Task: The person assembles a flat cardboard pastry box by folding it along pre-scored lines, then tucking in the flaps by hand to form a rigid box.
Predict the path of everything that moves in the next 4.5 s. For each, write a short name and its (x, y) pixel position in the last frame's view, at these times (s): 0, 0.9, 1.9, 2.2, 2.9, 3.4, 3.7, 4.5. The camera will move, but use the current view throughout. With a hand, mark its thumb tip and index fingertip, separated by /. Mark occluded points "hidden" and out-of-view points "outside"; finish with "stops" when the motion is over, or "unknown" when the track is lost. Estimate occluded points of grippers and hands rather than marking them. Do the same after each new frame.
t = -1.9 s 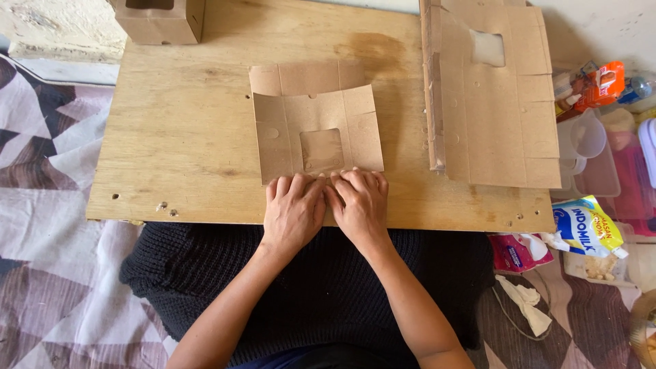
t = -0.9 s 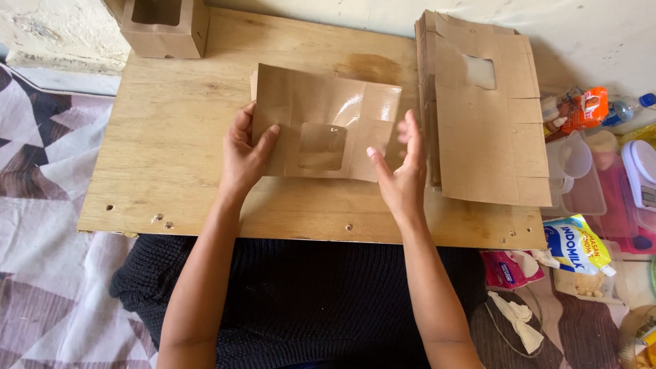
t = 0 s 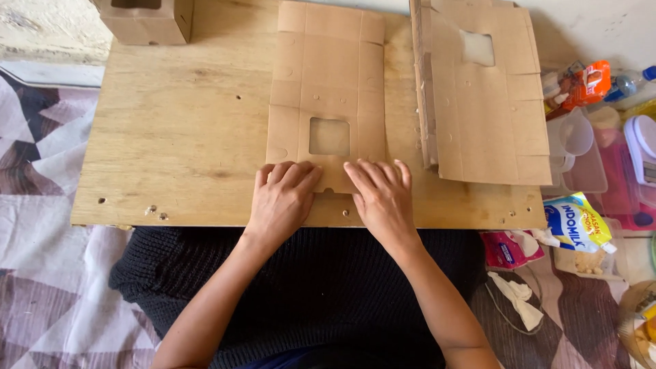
left hand: (307, 183)/(320, 172) (308, 167)/(310, 172) (323, 169)/(328, 164) (322, 169)/(326, 164) (328, 168)/(328, 165) (331, 177)/(333, 163) (333, 182)/(333, 160) (331, 186)/(329, 166)
right hand: (358, 191)/(346, 167) (350, 171)/(346, 170) (348, 161)/(343, 159) (347, 175)/(340, 167) (334, 178)/(340, 169) (334, 174)/(338, 168) (335, 179)/(339, 165) (329, 184)/(340, 166)

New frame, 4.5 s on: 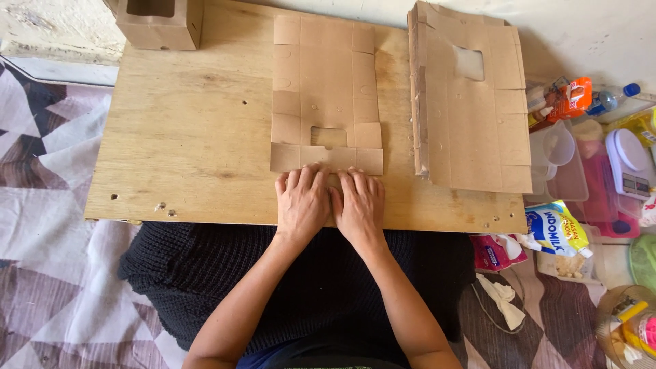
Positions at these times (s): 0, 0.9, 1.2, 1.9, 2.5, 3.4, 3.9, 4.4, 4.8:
left hand: (329, 190)/(327, 171) (329, 194)/(332, 176) (330, 195)/(322, 179) (322, 203)/(323, 179) (325, 189)/(320, 180) (282, 192)/(263, 156) (280, 185)/(293, 199) (279, 183)/(264, 165) (289, 186)/(278, 174)
right hand: (327, 188)/(338, 171) (332, 190)/(337, 174) (331, 192)/(337, 183) (331, 196)/(338, 180) (330, 191)/(340, 181) (378, 181)/(411, 155) (357, 191)/(353, 172) (344, 193)/(332, 185) (334, 198)/(332, 188)

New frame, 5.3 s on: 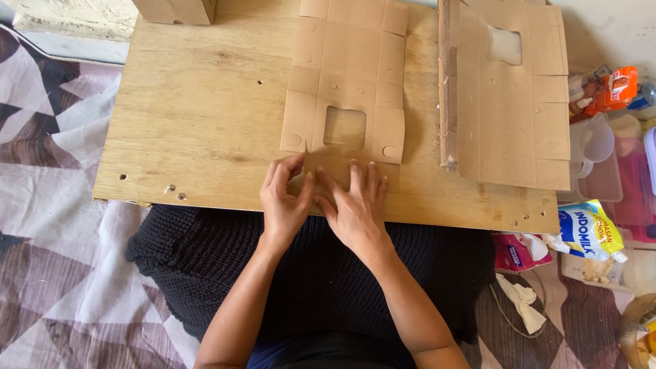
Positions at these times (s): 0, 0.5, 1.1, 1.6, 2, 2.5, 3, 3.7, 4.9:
left hand: (310, 173)/(303, 153) (322, 180)/(337, 171) (327, 181)/(337, 175) (334, 190)/(341, 168) (332, 180)/(344, 175) (326, 179)/(335, 173) (323, 174)/(326, 168) (315, 172)/(323, 172) (314, 174)/(329, 166)
right hand: (315, 199)/(319, 169) (359, 189)/(362, 170) (396, 186)/(407, 158) (336, 195)/(343, 162) (356, 184)/(348, 164) (367, 183)/(349, 170) (366, 184)/(356, 172) (367, 184)/(357, 175) (368, 191)/(354, 176)

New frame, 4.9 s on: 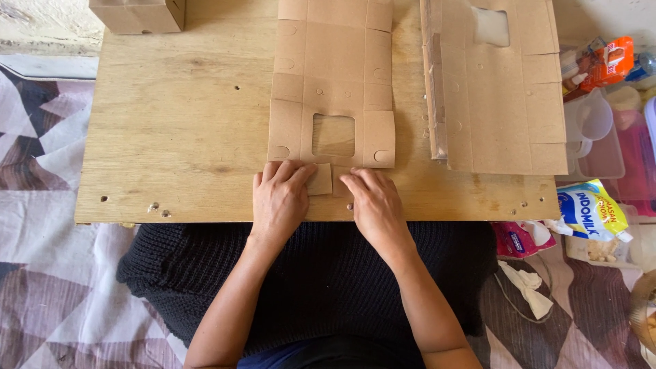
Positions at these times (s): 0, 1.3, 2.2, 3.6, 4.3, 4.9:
left hand: (299, 180)/(315, 171) (300, 184)/(315, 175) (301, 183)/(314, 176) (271, 125)/(278, 120) (306, 147)/(315, 125) (310, 142)/(319, 124)
right hand: (357, 192)/(342, 179) (355, 199)/(342, 177) (326, 182)/(338, 170) (317, 163)/(308, 128) (314, 169)/(319, 158) (317, 166)/(322, 148)

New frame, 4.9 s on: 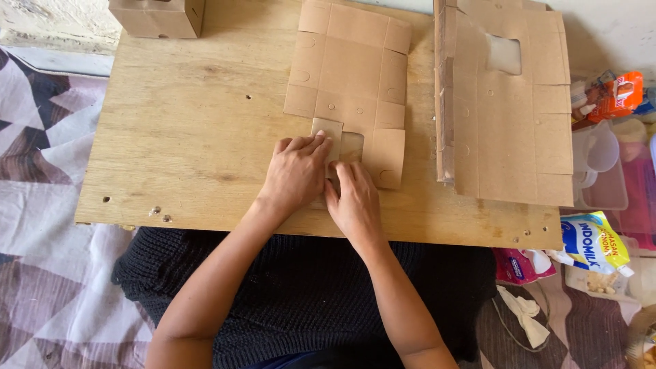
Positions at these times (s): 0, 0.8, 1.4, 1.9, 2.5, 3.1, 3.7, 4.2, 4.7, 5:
left hand: (321, 158)/(330, 140) (321, 163)/(331, 138) (322, 163)/(329, 128) (321, 159)/(327, 131) (326, 161)/(328, 131) (324, 160)/(326, 134) (322, 147)/(324, 141) (322, 142)/(325, 141) (347, 148)/(357, 134) (355, 167)/(377, 155)
right hand: (326, 183)/(332, 165) (321, 181)/(323, 175) (324, 181)/(327, 164) (324, 183)/(326, 171) (327, 182)/(329, 162) (329, 182)/(330, 164) (332, 188)/(332, 170) (378, 200)/(382, 186) (403, 173)/(427, 153) (399, 172)/(432, 146)

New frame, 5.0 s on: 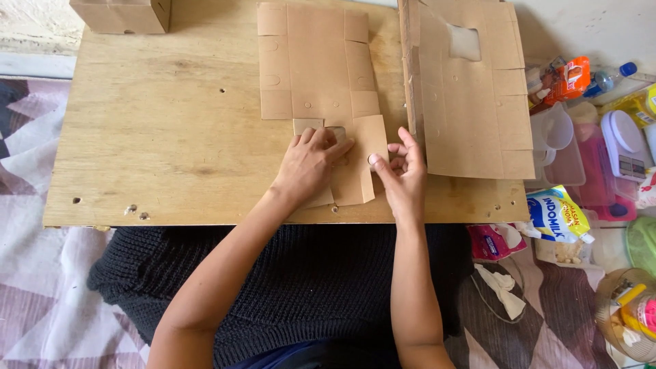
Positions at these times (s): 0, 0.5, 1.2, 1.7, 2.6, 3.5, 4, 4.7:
left hand: (329, 156)/(350, 143) (339, 160)/(348, 158) (339, 161)/(345, 162) (332, 162)/(337, 163) (330, 158)/(341, 131) (329, 162)/(339, 122) stops
right hand: (372, 157)/(401, 131) (358, 149)/(382, 132) (357, 150)/(374, 121) (347, 148)/(340, 124) (357, 161)/(351, 127) (340, 148)/(341, 119) (338, 149)/(341, 122) (356, 168)/(350, 153)

